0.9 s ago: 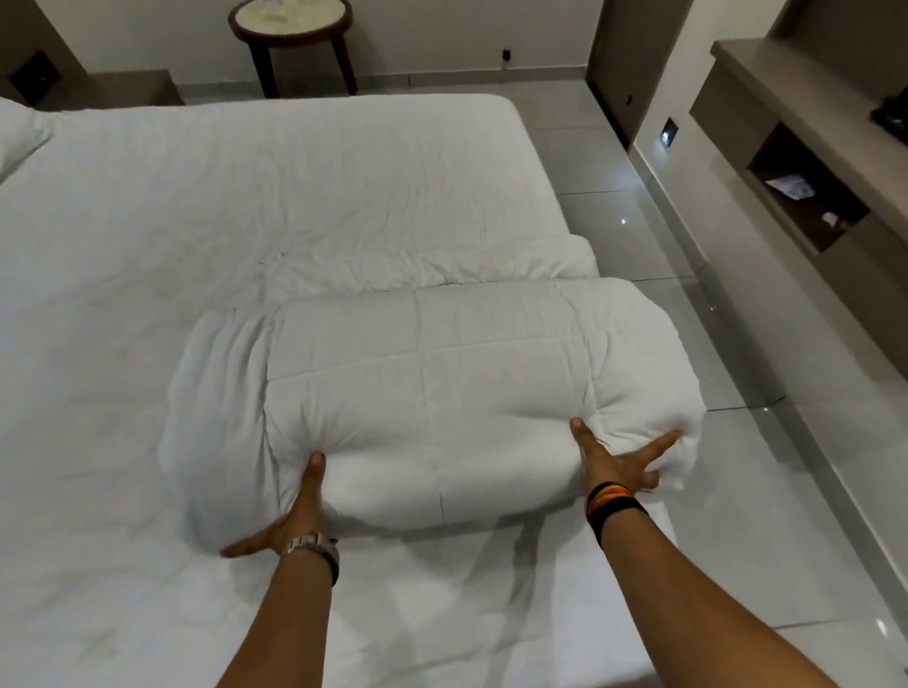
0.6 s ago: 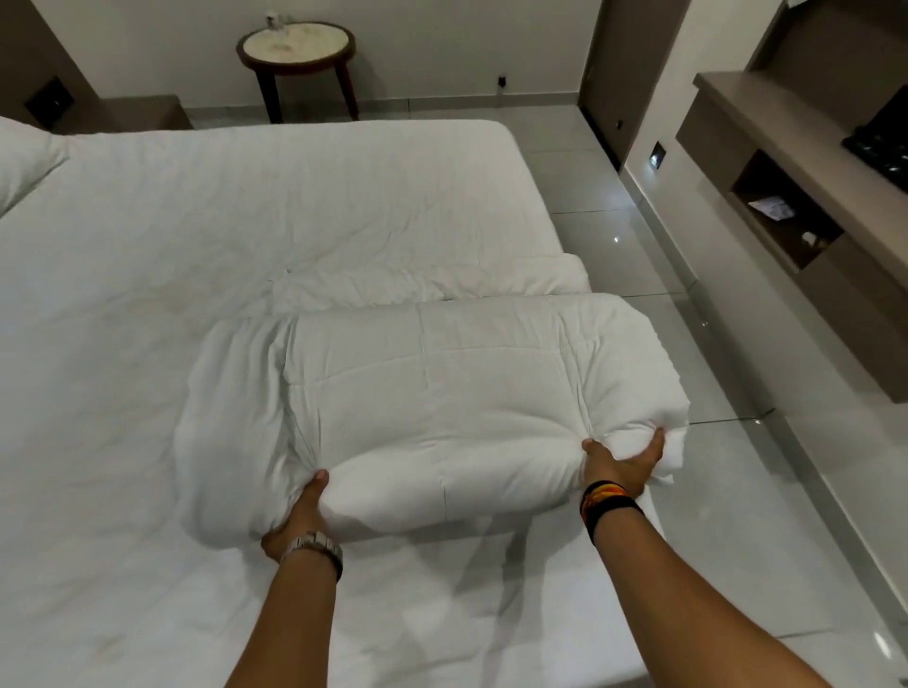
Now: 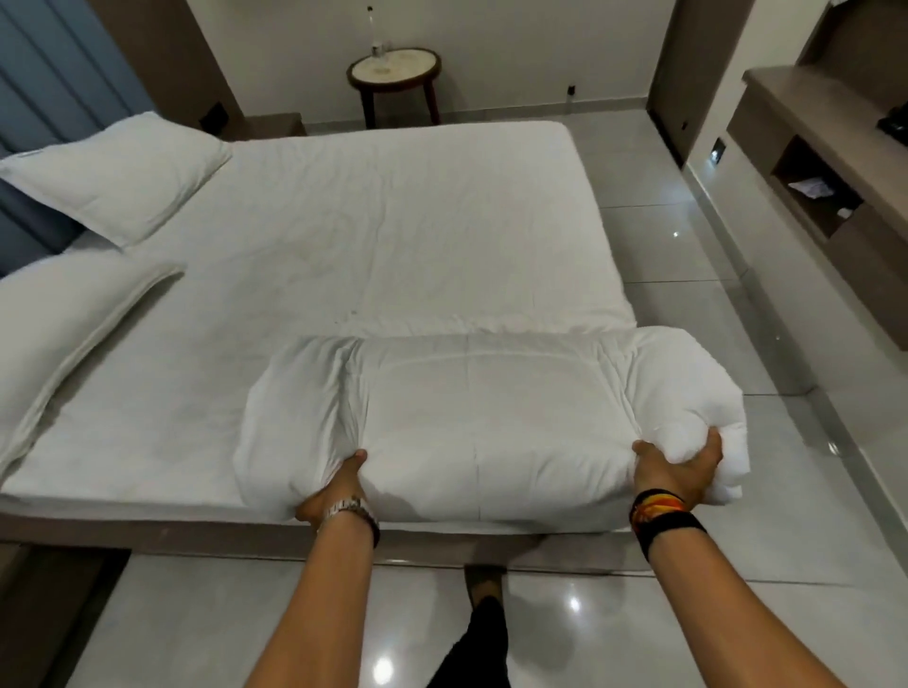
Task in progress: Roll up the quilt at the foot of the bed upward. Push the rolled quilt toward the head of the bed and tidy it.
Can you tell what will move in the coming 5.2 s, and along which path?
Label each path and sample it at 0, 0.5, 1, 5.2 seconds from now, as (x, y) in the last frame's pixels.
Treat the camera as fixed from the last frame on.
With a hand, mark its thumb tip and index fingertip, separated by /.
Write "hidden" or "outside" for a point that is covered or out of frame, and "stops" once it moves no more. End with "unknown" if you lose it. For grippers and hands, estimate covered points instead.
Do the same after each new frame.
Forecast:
white rolled quilt: (490, 426) (475, 333) (475, 334) outside
left hand: (352, 447)/(312, 494) (401, 321)/(360, 306) (408, 317)/(382, 303) outside
right hand: (638, 441)/(713, 431) (564, 314)/(593, 290) (538, 308)/(564, 292) outside

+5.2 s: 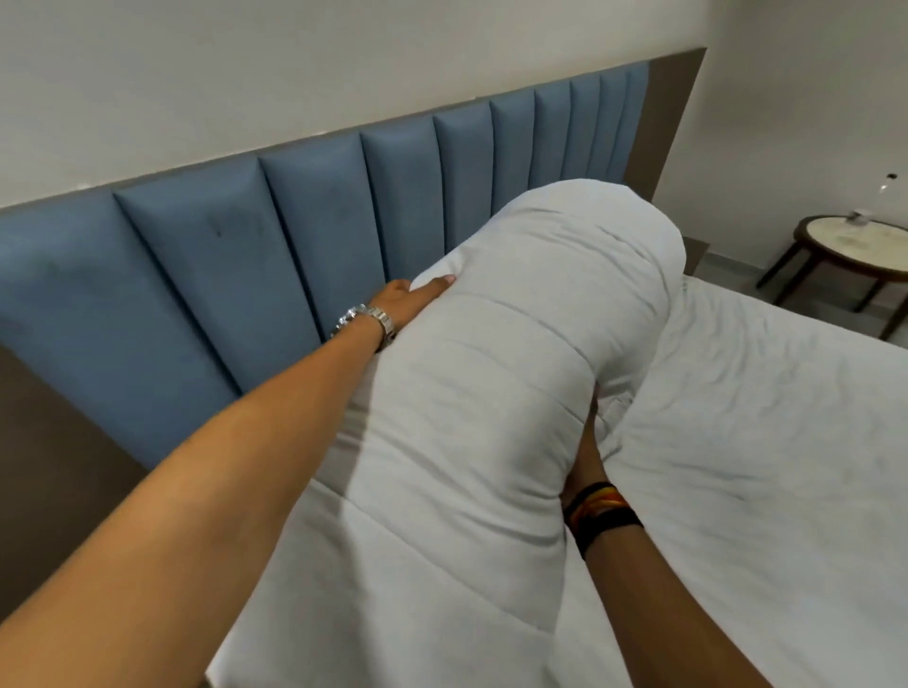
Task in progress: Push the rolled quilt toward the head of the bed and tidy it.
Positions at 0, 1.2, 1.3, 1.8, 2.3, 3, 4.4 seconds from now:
white rolled quilt: (475, 411) (420, 384) (417, 382) (415, 377) (408, 393) (428, 403) (519, 500)
white pillow: hidden (273, 463) (273, 463) (273, 463) (515, 475) (533, 513) (434, 373)
left hand: (456, 269)/(418, 286) (437, 381)/(414, 359) (435, 381)/(412, 357) (510, 487)/(519, 435) (465, 555)/(480, 493) (464, 465)/(480, 417) (392, 286)/(373, 302)
right hand: (587, 378)/(543, 390) (438, 335)/(469, 317) (442, 329)/(470, 314) (529, 485)/(567, 502) (526, 448)/(524, 471) (581, 480)/(587, 485) (540, 335)/(550, 358)

